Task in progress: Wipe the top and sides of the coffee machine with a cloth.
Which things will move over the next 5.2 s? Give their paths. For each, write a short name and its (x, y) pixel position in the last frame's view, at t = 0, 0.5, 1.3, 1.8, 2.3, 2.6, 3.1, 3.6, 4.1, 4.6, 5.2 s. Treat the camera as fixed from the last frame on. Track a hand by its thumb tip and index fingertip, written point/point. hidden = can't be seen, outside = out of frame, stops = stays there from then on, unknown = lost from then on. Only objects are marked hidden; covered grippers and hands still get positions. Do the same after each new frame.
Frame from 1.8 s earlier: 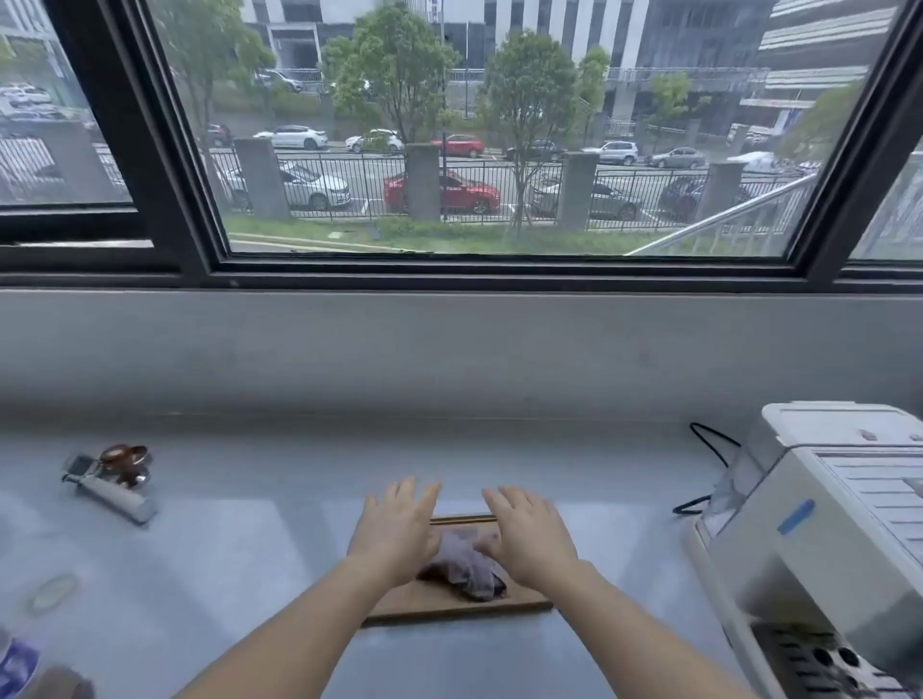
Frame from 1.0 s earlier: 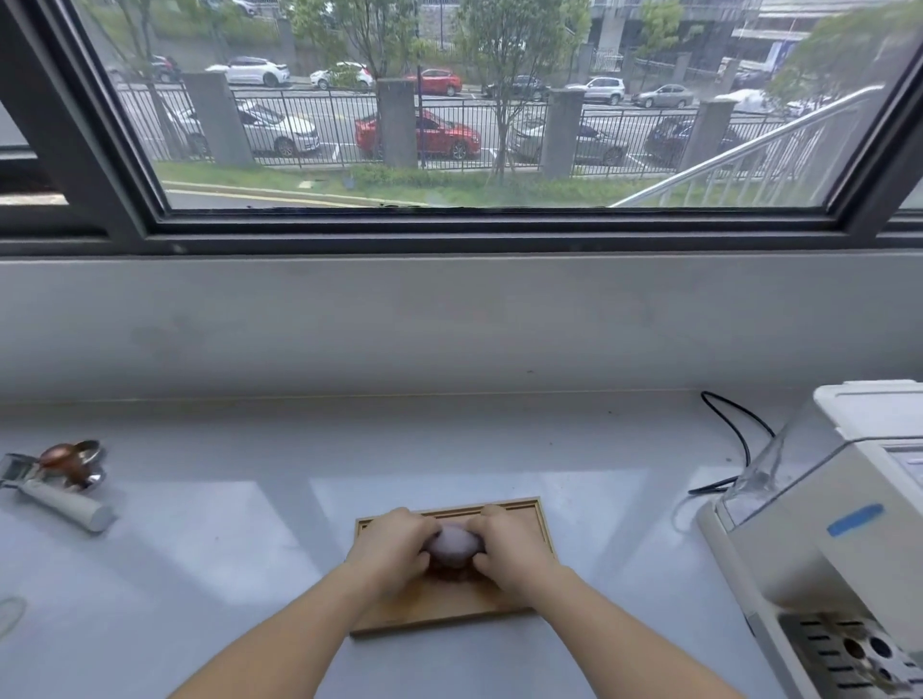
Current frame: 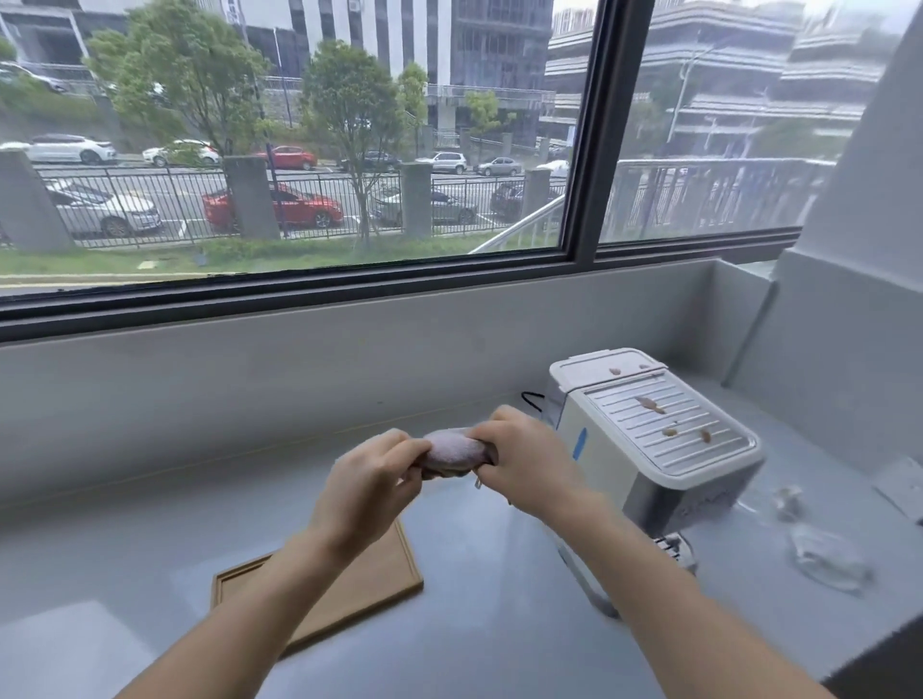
grey-mauve cloth: (454, 451) (651, 436) (739, 451) (710, 434) (716, 426) (699, 430) (694, 405) (673, 419) (686, 407) (670, 396) (659, 395)
left hand: (409, 467)/(428, 449) (590, 444)/(616, 428) (725, 480)/(729, 471) (662, 459)/(656, 439) (668, 461)/(664, 462) (676, 462)/(661, 463) (670, 462)/(659, 463) (668, 462)/(662, 460) (669, 462)/(662, 461) (661, 467)/(658, 464) (661, 466)/(660, 460)
right hand: (486, 465)/(461, 443) (679, 463)/(646, 420) (755, 469)/(722, 422) (692, 429)/(700, 420) (717, 431)/(704, 421) (686, 438)/(679, 422) (694, 408)/(683, 399) (667, 426)/(662, 417) (688, 410)/(679, 403) (670, 399)/(665, 394) (656, 395)/(652, 389)

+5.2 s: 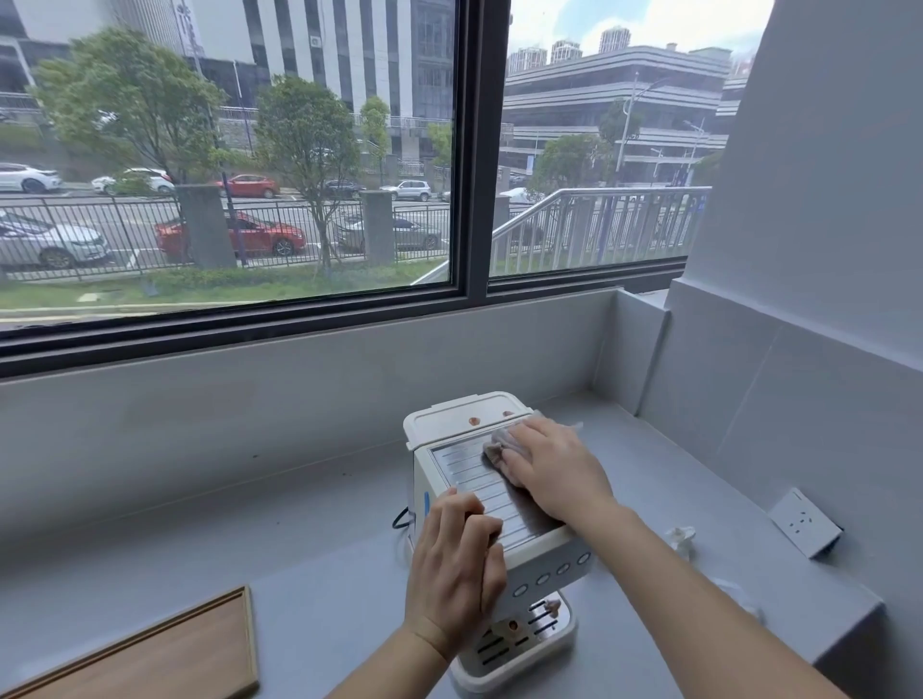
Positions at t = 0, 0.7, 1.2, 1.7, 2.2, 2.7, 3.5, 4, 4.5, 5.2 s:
grey-mauve cloth: (506, 450) (490, 482) (515, 460) (505, 463) (477, 415) (497, 404) (525, 406) (492, 404) (453, 406) (485, 511)
left hand: (491, 539)/(493, 530) (499, 548)/(482, 514) (521, 494)/(519, 437) (492, 471)/(501, 449) (466, 415)/(463, 408) (489, 398)/(480, 398) (516, 404)/(526, 396) (484, 402)/(495, 399) (442, 407)/(454, 399) (481, 551)/(500, 525)
right hand: (507, 449)/(509, 441) (490, 476)/(491, 459) (542, 476)/(534, 465) (536, 474)/(530, 470) (539, 477)/(533, 477) (539, 480)/(533, 477) (538, 481)/(533, 478) (539, 480)/(533, 478) (536, 479)/(530, 470) (546, 469)/(532, 463)

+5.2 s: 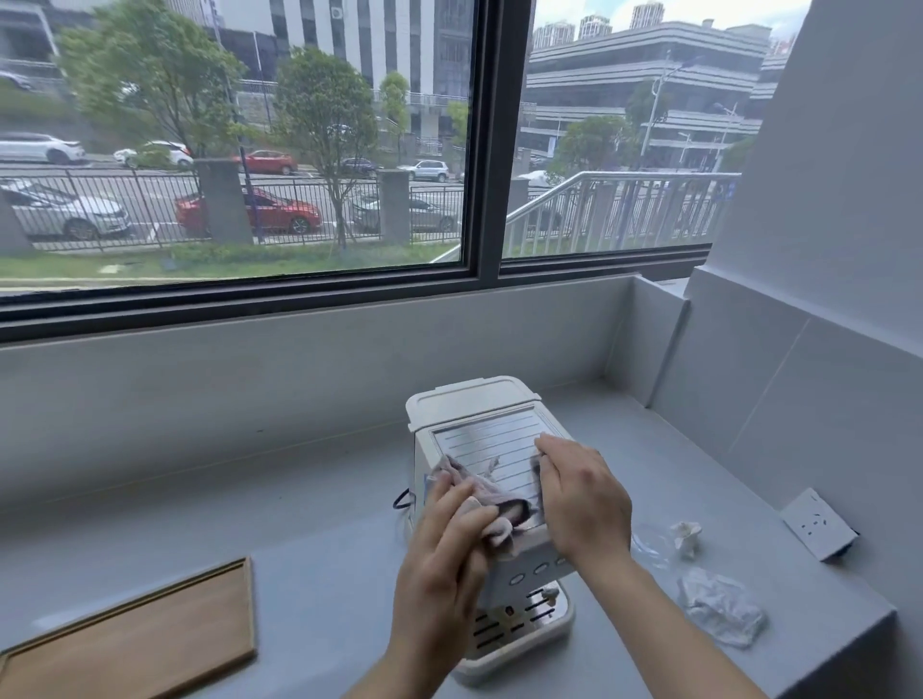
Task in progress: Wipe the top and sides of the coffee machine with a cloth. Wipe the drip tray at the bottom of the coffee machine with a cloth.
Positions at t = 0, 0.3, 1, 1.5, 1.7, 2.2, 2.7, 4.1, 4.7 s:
grey-mauve cloth: (483, 497) (477, 486) (603, 531) (598, 494) (603, 525) (602, 545) (603, 603) (507, 677) outside
left hand: (477, 537)/(498, 512) (468, 512)/(489, 487) (608, 474)/(652, 472) (536, 506)/(522, 459) (535, 506)/(522, 462) (514, 523)/(514, 496) (477, 665)/(424, 620) (462, 660)/(437, 618) (459, 657)/(439, 617)
right hand: (550, 458)/(536, 450) (547, 448)/(532, 449) (561, 532)/(596, 472) (599, 458)/(584, 454) (620, 495)/(596, 478) (627, 498)/(604, 483) (603, 560)/(593, 577) outside/(492, 678) outside

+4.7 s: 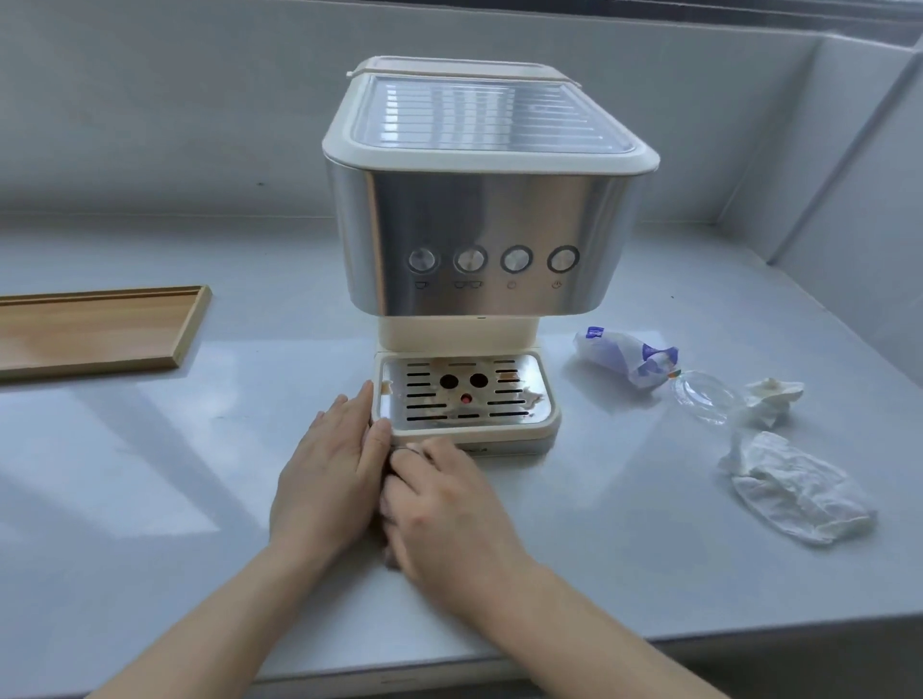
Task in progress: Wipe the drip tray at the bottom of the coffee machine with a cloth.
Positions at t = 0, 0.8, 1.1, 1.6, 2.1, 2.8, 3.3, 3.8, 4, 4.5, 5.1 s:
grey-mauve cloth: (399, 483) (552, 404) (521, 422) (531, 404) (497, 384) (471, 387) (447, 407) (468, 388) (453, 380) (477, 374) (449, 377)
right hand: (392, 519)/(393, 500) (573, 353)/(543, 359) (528, 415)/(521, 378) (538, 392)/(516, 381) (506, 379)/(500, 367) (468, 384)/(451, 366) (447, 415)/(438, 382) (462, 384)/(455, 374) (466, 358)/(457, 363) (485, 389)/(474, 361) (451, 393)/(438, 359)

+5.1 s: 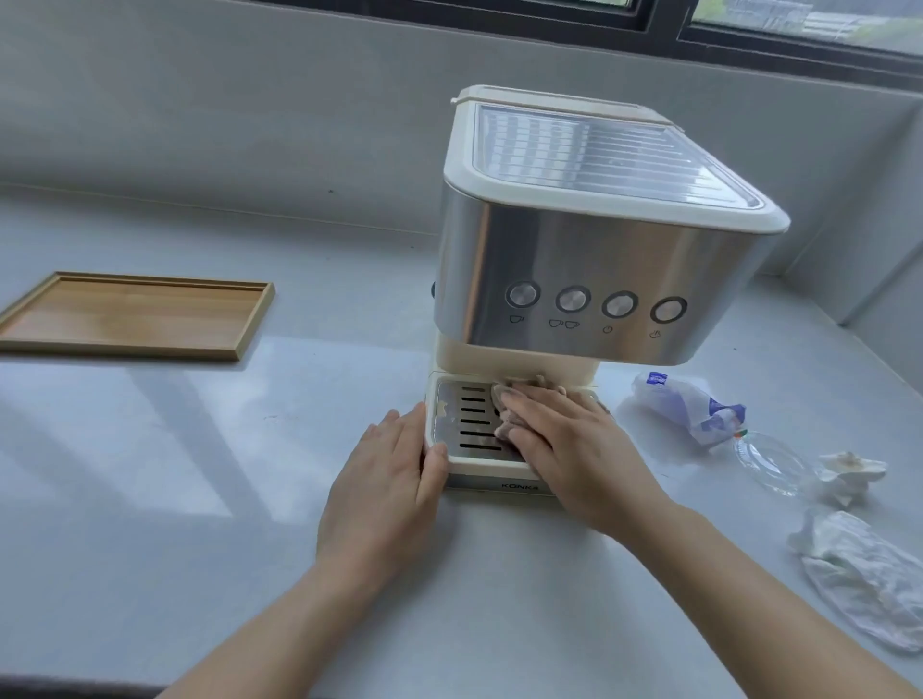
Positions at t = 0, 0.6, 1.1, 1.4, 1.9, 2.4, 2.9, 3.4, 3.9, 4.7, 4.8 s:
grey-mauve cloth: (511, 409) (466, 411) (462, 408) (557, 438) (473, 397) (440, 475) (395, 537) (377, 536) (190, 488) (197, 499) (191, 511)
left hand: (430, 441)/(428, 398) (429, 444)/(420, 398) (428, 452)/(416, 393) (578, 465)/(572, 399) (463, 400)/(473, 396) (421, 522)/(439, 499) (391, 589)/(401, 494) (333, 577)/(363, 516) (136, 533)/(161, 467) (147, 557)/(171, 469) (174, 558)/(198, 471)
right hand: (511, 426)/(500, 389) (483, 413)/(462, 396) (469, 437)/(453, 379) (609, 463)/(594, 427) (597, 461)/(589, 414) (598, 462)/(584, 415) (410, 577)/(425, 474) (369, 575)/(397, 524) (180, 512)/(218, 473) (216, 523)/(251, 436) (247, 522)/(276, 438)

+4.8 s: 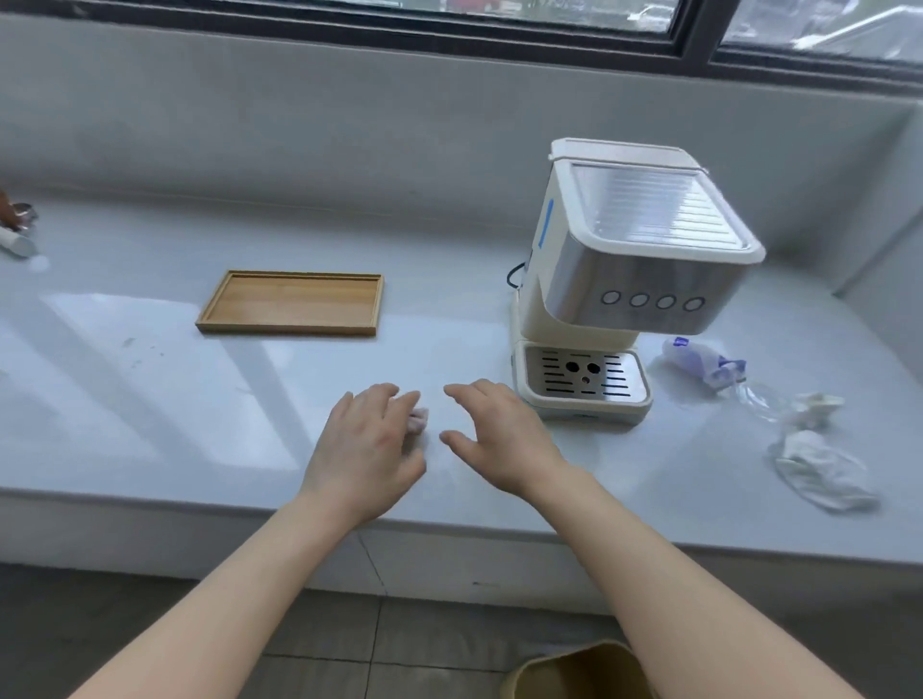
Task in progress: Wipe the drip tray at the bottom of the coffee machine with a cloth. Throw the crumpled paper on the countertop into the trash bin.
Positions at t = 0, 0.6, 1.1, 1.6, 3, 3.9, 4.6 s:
large crumpled white tissue: (824, 471) (824, 471) (824, 471) (824, 471) (774, 496) outside outside
small crumpled white tissue: (815, 409) (815, 409) (815, 409) (815, 409) (818, 464) (684, 667) outside
left hand: (410, 446)/(409, 401) (614, 433)/(604, 368) (758, 443)/(749, 387) (811, 461)/(799, 421) (775, 509)/(775, 483) outside/(653, 677) outside/(583, 695)
right hand: (445, 427)/(448, 383) (647, 424)/(645, 381) (813, 459)/(812, 420) (900, 473)/(890, 447) (820, 462)/(811, 451) (688, 663)/(681, 653) (628, 694)/(619, 689)

